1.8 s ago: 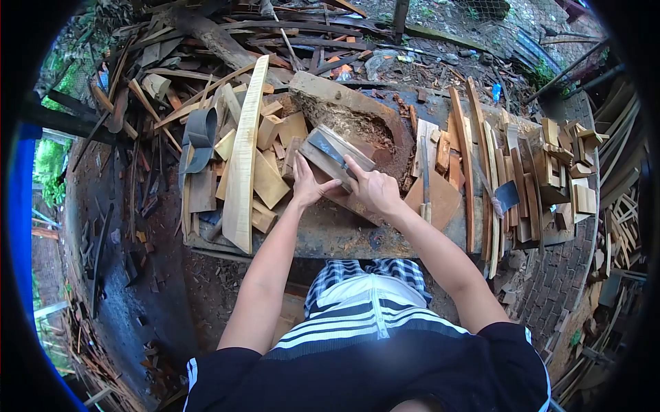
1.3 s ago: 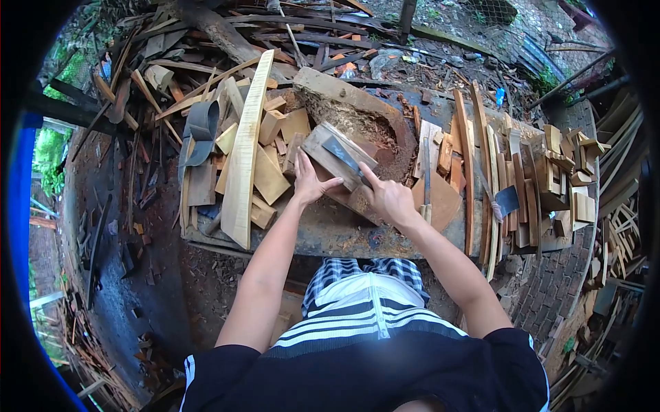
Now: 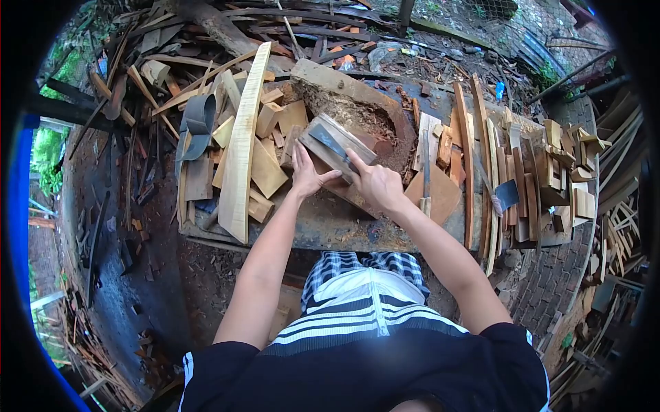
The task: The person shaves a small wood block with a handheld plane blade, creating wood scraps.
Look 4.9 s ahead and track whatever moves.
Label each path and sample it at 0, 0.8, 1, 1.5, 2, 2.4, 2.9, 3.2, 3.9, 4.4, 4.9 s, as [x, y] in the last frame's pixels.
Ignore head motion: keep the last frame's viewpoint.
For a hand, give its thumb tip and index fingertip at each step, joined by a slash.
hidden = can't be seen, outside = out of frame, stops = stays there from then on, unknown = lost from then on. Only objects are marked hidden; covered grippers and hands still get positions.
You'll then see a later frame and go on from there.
flat metal scraper blade with dark handle: [337, 150] [334, 154] [343, 163] [340, 156] [335, 147] [337, 146] [341, 151] [334, 147] [338, 154] [387, 147] [403, 166]
right hand: [355, 174]/[352, 148] [347, 177]/[343, 150] [358, 190]/[356, 164] [355, 182]/[353, 157] [352, 171]/[348, 145] [354, 171]/[351, 144] [357, 178]/[354, 150] [347, 173]/[345, 146] [349, 180]/[351, 154] [394, 183]/[401, 163] [411, 196]/[416, 181]

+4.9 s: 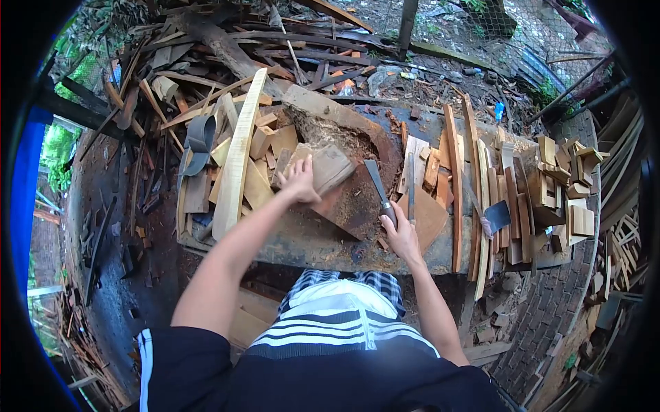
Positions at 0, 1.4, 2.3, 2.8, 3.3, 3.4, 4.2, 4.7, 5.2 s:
small rectangular wood block: [321, 170] [306, 165] [307, 165] [308, 165] hidden hidden hidden [308, 164] [308, 164]
flat metal scraper blade with dark handle: [379, 187] [330, 192] [333, 200] [329, 193] [330, 196] [332, 200] [335, 206] [333, 204] [331, 194]
left hand: [319, 203]/[306, 154] [299, 188]/[288, 135] unknown
right hand: [385, 217]/[393, 203] [349, 224]/[347, 197] [352, 236]/[351, 209] [346, 228]/[345, 201] [347, 229]/[347, 203] [348, 232]/[348, 206] [356, 241]/[354, 215] [353, 240]/[352, 213] [346, 226]/[348, 201]

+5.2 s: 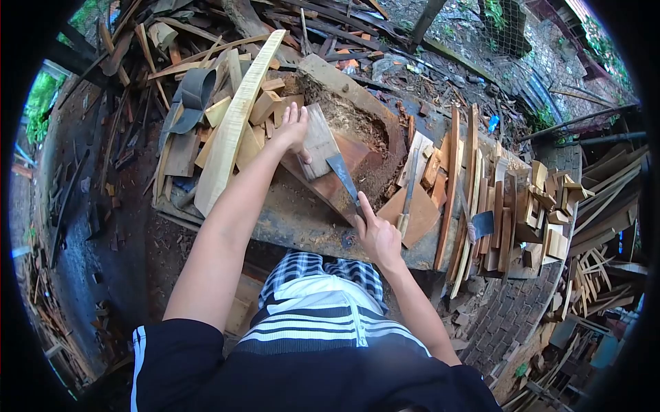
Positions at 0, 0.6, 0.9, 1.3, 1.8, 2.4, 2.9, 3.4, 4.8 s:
flat metal scraper blade with dark handle: [345, 179] [337, 152] [343, 187] [337, 187] [329, 165] [335, 157] [336, 149] [331, 135] [325, 144]
right hand: [356, 215]/[363, 189] [349, 188]/[354, 163] [358, 225]/[361, 198] [352, 224]/[355, 198] [343, 200]/[346, 176] [348, 192]/[353, 166] [349, 182]/[353, 158] [343, 166]/[348, 144] [339, 177]/[342, 151]

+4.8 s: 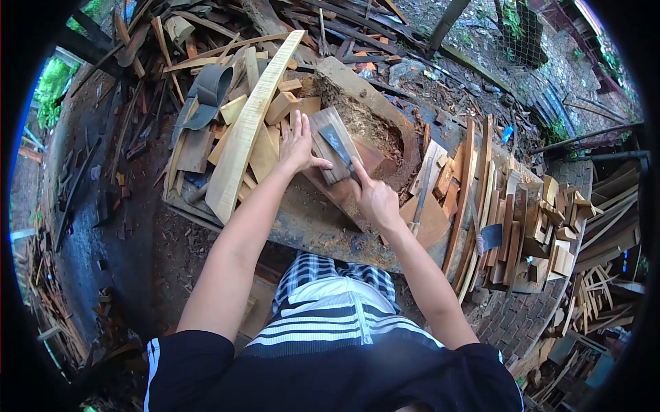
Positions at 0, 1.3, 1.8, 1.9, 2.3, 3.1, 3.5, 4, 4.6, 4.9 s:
small rectangular wood block: [332, 145] hidden [334, 153] [344, 146] [339, 158] [333, 149] [333, 147] [333, 147] [327, 158] [316, 165]
flat metal scraper blade with dark handle: [340, 149] [359, 173] [413, 214] [414, 212] [405, 201] [352, 163] [344, 151] [339, 144] [363, 148] [367, 178]
right hand: [353, 183]/[357, 158] [369, 209]/[376, 184] [407, 247]/[422, 230] [408, 246]/[422, 229] [402, 237]/[414, 218] [369, 208]/[375, 178] [362, 191]/[367, 162] [357, 182]/[362, 155] [373, 179]/[378, 162] [378, 210]/[383, 189]

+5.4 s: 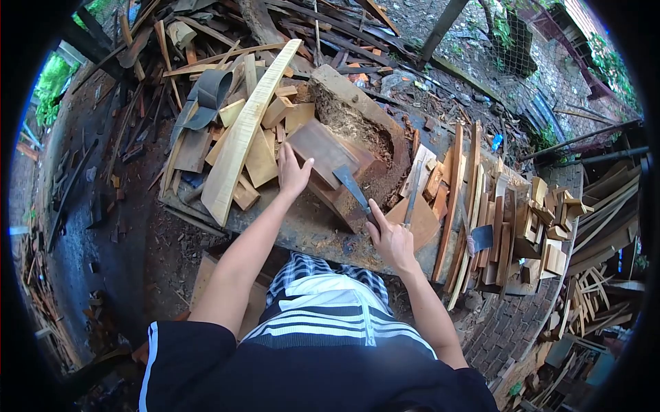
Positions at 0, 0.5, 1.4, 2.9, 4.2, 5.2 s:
flat metal scraper blade with dark handle: [354, 188] [349, 176] [339, 166] [334, 169] [334, 179] [335, 158]
left hand: [309, 158]/[281, 143] [317, 163]/[289, 136] [318, 166]/[290, 139] [319, 169]/[289, 137] [296, 170]/[292, 141] [321, 164]/[292, 140]
right hand: [370, 225]/[374, 200] [364, 208]/[367, 184] [355, 198]/[358, 172] [345, 200]/[349, 176] [349, 207]/[351, 181] [349, 187]/[352, 165]

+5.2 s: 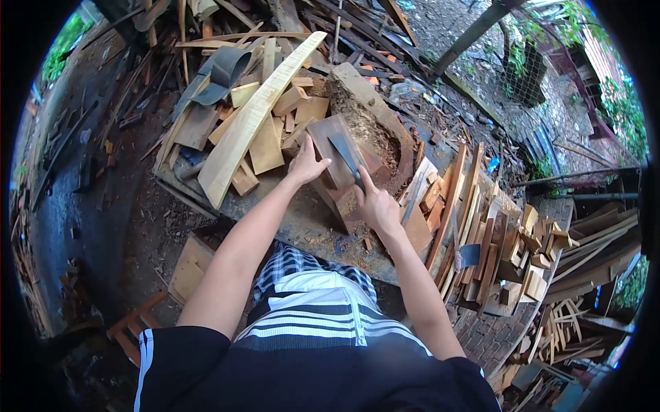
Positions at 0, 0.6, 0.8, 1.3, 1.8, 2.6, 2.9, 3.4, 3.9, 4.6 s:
flat metal scraper blade with dark handle: [348, 158] [359, 156] [367, 169] [358, 153] [351, 157] [336, 157] [328, 144] [343, 160] [354, 177] [348, 181]
right hand: [357, 189]/[363, 168] [368, 187]/[375, 165] [376, 202]/[382, 179] [369, 184]/[374, 161] [363, 190]/[367, 166] [347, 189]/[353, 166] [338, 177]/[344, 155] [351, 192]/[358, 170] [365, 213]/[370, 190] [359, 219]/[367, 194]

